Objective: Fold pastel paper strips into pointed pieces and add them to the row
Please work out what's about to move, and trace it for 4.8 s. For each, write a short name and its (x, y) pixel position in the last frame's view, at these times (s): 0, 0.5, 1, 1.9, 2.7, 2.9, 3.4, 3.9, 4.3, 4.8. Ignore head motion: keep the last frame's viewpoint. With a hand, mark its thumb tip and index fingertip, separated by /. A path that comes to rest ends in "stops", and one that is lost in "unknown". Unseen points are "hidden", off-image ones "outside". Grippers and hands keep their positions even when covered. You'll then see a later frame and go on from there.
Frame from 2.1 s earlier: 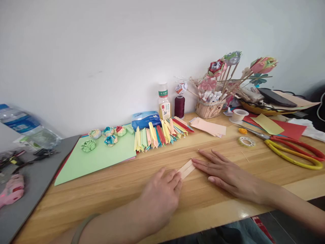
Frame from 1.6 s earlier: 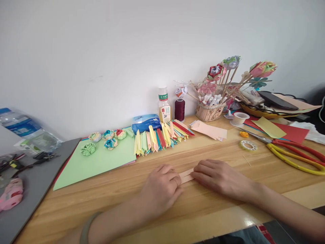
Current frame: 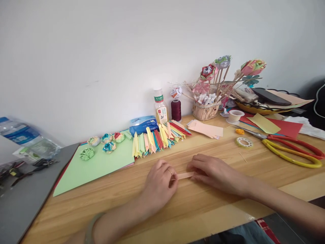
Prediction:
narrow folded peach paper strip: (185, 176) (180, 177) (182, 178) (195, 192) (157, 128) (164, 132) stops
peach paper rectangle: hidden hidden hidden hidden hidden hidden (206, 130) (189, 186) (195, 192) (194, 191)
left hand: (173, 178)/(177, 181) (177, 177)/(180, 172) (182, 178)/(181, 186) (189, 194)/(190, 196) (155, 136)/(154, 133) (163, 132)/(155, 126) (165, 147)/(166, 147) (185, 191)/(183, 198) (180, 197)/(184, 203) (180, 195)/(184, 187)
right hand: (195, 175)/(192, 174) (194, 174)/(192, 177) (190, 178)/(194, 188) (204, 193)/(210, 205) (230, 154)/(228, 159) (222, 146)/(221, 153) (219, 140)/(215, 142) (203, 192)/(202, 196) (210, 191)/(205, 196) (208, 184)/(204, 177)

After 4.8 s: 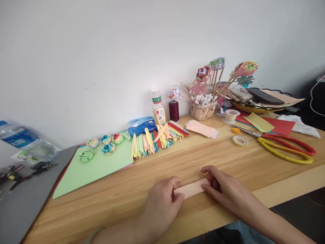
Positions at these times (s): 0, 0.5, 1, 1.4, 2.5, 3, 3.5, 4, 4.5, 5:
peach paper rectangle: (192, 189) (193, 189) (192, 189) (192, 189) (192, 189) (192, 190) (183, 193) (192, 189) (190, 180) (174, 180)
left hand: (178, 193)/(182, 186) (177, 192)/(180, 191) (176, 192)/(178, 194) (176, 191)/(179, 194) (181, 205)/(186, 195) (175, 204)/(185, 196) (163, 206)/(176, 200) (161, 212)/(168, 203) (163, 186)/(173, 185) (176, 192)/(185, 183)
right hand: (205, 182)/(202, 175) (206, 183)/(203, 176) (205, 181)/(208, 182) (206, 181)/(209, 184) (213, 190)/(201, 184) (214, 207)/(192, 196) (227, 194)/(207, 188) (211, 196)/(195, 190) (200, 180)/(202, 185) (193, 202)/(177, 196)

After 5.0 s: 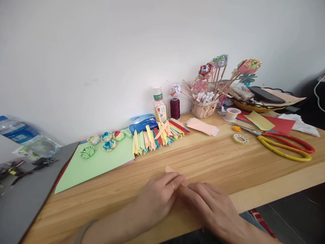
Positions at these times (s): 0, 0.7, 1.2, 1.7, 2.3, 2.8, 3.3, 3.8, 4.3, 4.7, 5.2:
peach paper rectangle: (175, 176) (192, 170) (198, 168) (187, 167) (186, 167) (186, 166) (187, 164) (185, 165) (186, 165) (184, 173) (195, 189)
left hand: (177, 187)/(186, 178) (182, 189)/(186, 185) (177, 187)/(184, 176) (174, 177)/(184, 174) (173, 178)/(178, 180) (174, 179)/(177, 181) (175, 182)/(176, 182) (177, 182)/(179, 180) (177, 182)/(178, 180) (175, 182)/(178, 177) (175, 182)/(181, 175)
right hand: (195, 197)/(179, 191) (193, 186)/(192, 190) (191, 183)/(187, 185) (192, 182)/(186, 181) (189, 178)/(188, 183) (185, 180)/(186, 185) (185, 172)/(185, 178) (183, 173)/(185, 177) (191, 178)/(184, 179) (183, 203)/(176, 189) (187, 169)/(190, 174)

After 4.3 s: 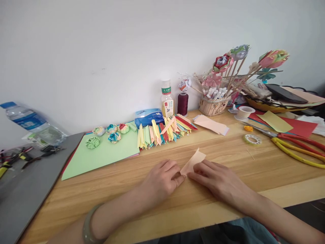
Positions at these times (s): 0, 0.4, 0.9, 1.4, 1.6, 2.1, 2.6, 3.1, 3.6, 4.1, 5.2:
peach paper rectangle: (193, 163) (190, 170) (201, 187) (202, 189) (201, 191) (201, 192) (200, 192) (201, 192) (191, 171) stops
left hand: (183, 178)/(183, 176) (181, 179)/(184, 174) (181, 179)/(187, 172) (181, 183)/(189, 175) (180, 184)/(189, 175) (182, 182)/(191, 174) (183, 181)/(189, 175) (177, 180)/(188, 176) (185, 184)/(187, 184) (185, 186)/(183, 191) (184, 184)/(187, 177)
right hand: (198, 176)/(190, 176) (189, 200)/(182, 186) (194, 166)/(196, 171) (196, 169)/(191, 169) (198, 172)/(192, 175) (196, 176)/(190, 176) (195, 177)/(190, 178) (225, 194)/(212, 195) (198, 184)/(196, 189) (194, 176)/(196, 182) (189, 194)/(189, 193)

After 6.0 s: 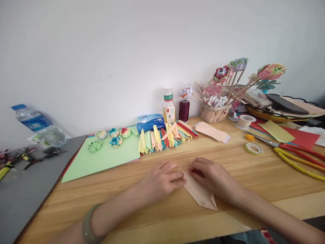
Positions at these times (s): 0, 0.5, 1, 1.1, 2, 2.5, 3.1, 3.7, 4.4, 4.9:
peach paper rectangle: (199, 190) (198, 192) (198, 192) (198, 193) (184, 161) stops
left hand: (179, 182)/(188, 181) (179, 183)/(186, 179) (178, 182)/(187, 179) (179, 182)/(187, 179) (180, 169)/(177, 171) (178, 165)/(177, 171) (177, 163)/(180, 166) (178, 165)/(181, 165) stops
right hand: (193, 170)/(191, 175) (194, 179)/(190, 180) (195, 182)/(189, 182) (194, 182)/(188, 182) (198, 163)/(192, 162) (200, 159)/(193, 158) (198, 159)/(197, 163) (199, 159)/(196, 162) (196, 158)/(198, 162) (197, 158)/(200, 162)

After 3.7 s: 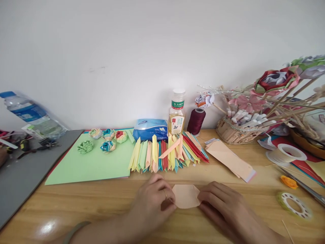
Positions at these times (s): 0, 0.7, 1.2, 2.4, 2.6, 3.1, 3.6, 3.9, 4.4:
peach paper rectangle: (186, 196) (184, 193) (184, 193) (185, 194) (184, 195) (200, 213) (194, 200) (191, 193) (191, 189)
left hand: (172, 200)/(176, 203) (175, 198)/(174, 201) (175, 198)/(173, 200) (175, 210)/(177, 200) (171, 201)/(173, 197) (191, 216)/(194, 190) (190, 205)/(189, 204) (181, 190)/(184, 187) (181, 189)/(179, 189)
right hand: (202, 202)/(198, 203) (199, 195)/(201, 204) (200, 196)/(203, 205) (214, 211)/(195, 201) (217, 214)/(198, 205) (212, 202)/(196, 195) (213, 196)/(203, 192) (210, 200)/(197, 191) (209, 198)/(200, 192)

